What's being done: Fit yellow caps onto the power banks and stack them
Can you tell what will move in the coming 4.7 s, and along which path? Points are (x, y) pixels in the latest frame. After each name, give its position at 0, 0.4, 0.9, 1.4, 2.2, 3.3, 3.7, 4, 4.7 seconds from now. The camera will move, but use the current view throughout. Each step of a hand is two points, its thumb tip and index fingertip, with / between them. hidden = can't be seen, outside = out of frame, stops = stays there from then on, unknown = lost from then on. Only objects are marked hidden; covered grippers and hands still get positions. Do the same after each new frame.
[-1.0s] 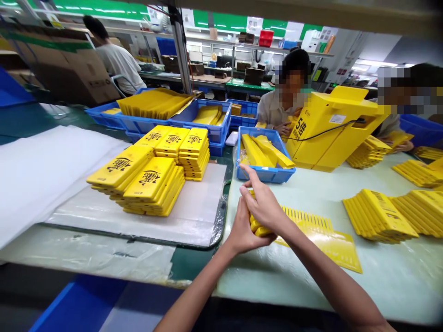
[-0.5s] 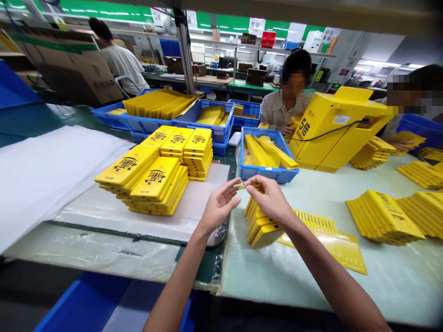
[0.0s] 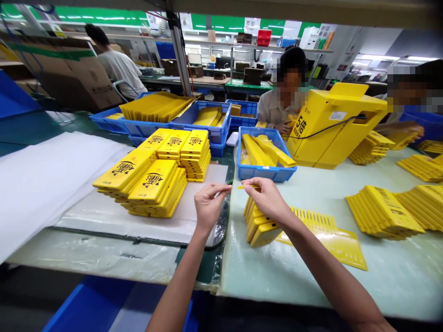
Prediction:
stack of yellow power banks: (261, 223) (262, 224) (263, 224) (263, 224) (263, 227) (265, 214) stops
thin yellow cap strip: (244, 187) (242, 188) (241, 191) (243, 194) (241, 197) (246, 182) (263, 200) (262, 201) hidden
left hand: (233, 189)/(234, 188) (217, 180)/(218, 180) (232, 190)/(233, 186) (238, 195)/(238, 200) (233, 171)/(232, 173) (279, 235)/(250, 188) stops
right hand: (244, 186)/(239, 188) (243, 188)/(240, 191) (242, 194)/(237, 196) (242, 196)/(235, 196) (243, 197)/(235, 198) (247, 184)/(245, 183) (268, 199)/(267, 184) (263, 198)/(264, 184) (261, 201)/(260, 189)

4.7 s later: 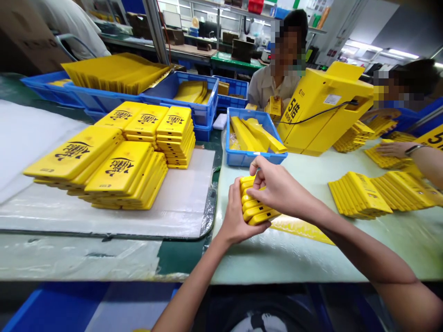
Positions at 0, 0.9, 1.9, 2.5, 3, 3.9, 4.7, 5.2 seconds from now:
bunch of yellow cap strips: hidden hidden hidden (314, 202) (319, 203) (340, 191) (296, 222) (286, 224)
left hand: (269, 225)/(241, 176) (270, 224)/(242, 176) (267, 220)/(241, 175) (261, 216)/(239, 173) (267, 219)/(245, 174) (266, 218)/(243, 173) (271, 226)/(245, 175) (271, 225)/(243, 176)
right hand: (251, 190)/(252, 177) (253, 196)/(261, 185) (270, 175)/(261, 169) (311, 195)/(309, 197) (314, 201)/(314, 203) (342, 186)/(343, 189) (269, 197)/(275, 203) (268, 200)/(270, 208)

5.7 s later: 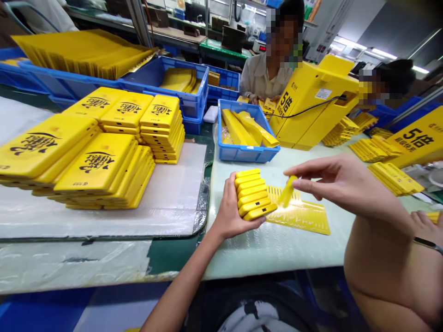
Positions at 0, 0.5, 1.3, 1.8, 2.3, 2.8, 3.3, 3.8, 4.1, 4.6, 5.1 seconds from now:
bunch of yellow cap strips: (287, 191) (276, 196) (268, 208) (261, 213) (273, 199) (272, 207) hidden hidden hidden hidden hidden
right hand: (283, 182)/(284, 182) (271, 194)/(280, 195) (258, 203)/(263, 200) (261, 207)/(263, 203) (271, 200)/(277, 195) (266, 209)/(269, 206) (268, 198)/(280, 199) (267, 195)/(259, 178) (263, 206)/(260, 175) (251, 207)/(258, 176) (255, 212)/(256, 204)

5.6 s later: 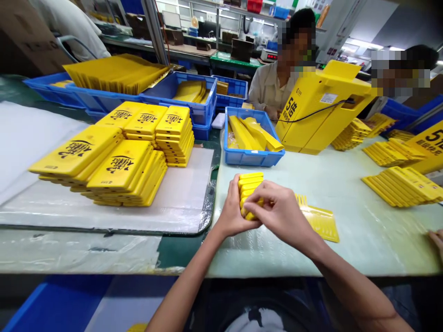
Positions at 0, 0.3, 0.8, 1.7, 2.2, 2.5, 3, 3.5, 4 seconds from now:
right hand: (253, 199)/(252, 205) (252, 200)/(252, 204) (254, 192)/(255, 198) (244, 197)/(244, 203) (274, 180)/(275, 185) (261, 185)/(261, 192) (266, 187)/(264, 190) (242, 161)/(246, 168) (261, 169)/(259, 175)

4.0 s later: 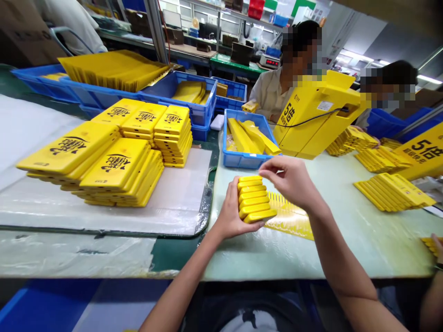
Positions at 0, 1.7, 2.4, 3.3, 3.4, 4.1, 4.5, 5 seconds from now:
stack of yellow power banks: (255, 199) hidden (253, 197) (245, 198) (245, 197) (246, 193) (303, 197) (362, 202)
right hand: (260, 172)/(258, 178) (261, 163)/(260, 169) (271, 126)/(264, 126) (258, 127)/(255, 126) (259, 127)/(254, 119) (262, 224)/(236, 169) unknown

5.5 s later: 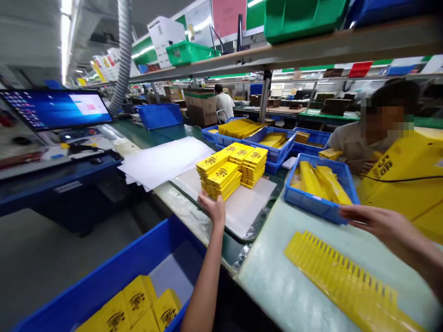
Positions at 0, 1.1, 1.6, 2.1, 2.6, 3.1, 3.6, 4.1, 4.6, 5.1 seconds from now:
stack of yellow power banks: (224, 179) (255, 214) (288, 228) (293, 233) (293, 228) (292, 224) (294, 221) (295, 223) (295, 225) (295, 228)
single yellow power bank: hidden (227, 185) (227, 185) (231, 185) (275, 199) hidden hidden hidden hidden hidden
bunch of yellow cap strips: hidden hidden hidden hidden hidden hidden (384, 280) (393, 283) (321, 215) (304, 211)
left hand: (227, 194)/(216, 182) (249, 226)/(254, 201) (297, 256)/(289, 221) (227, 196)/(225, 186) (273, 194)/(270, 193) (288, 242)/(284, 198) (297, 247)/(287, 198) (295, 247)/(286, 199) (301, 253)/(286, 201) (305, 262)/(287, 203)
right hand: (355, 211)/(351, 212) (252, 202)/(247, 204) (302, 245)/(298, 219) (280, 252)/(294, 212) (277, 254)/(292, 205) (274, 252)/(301, 201) (380, 267)/(377, 269) (387, 267)/(384, 276) (322, 205)/(323, 215) (302, 200)/(304, 209)

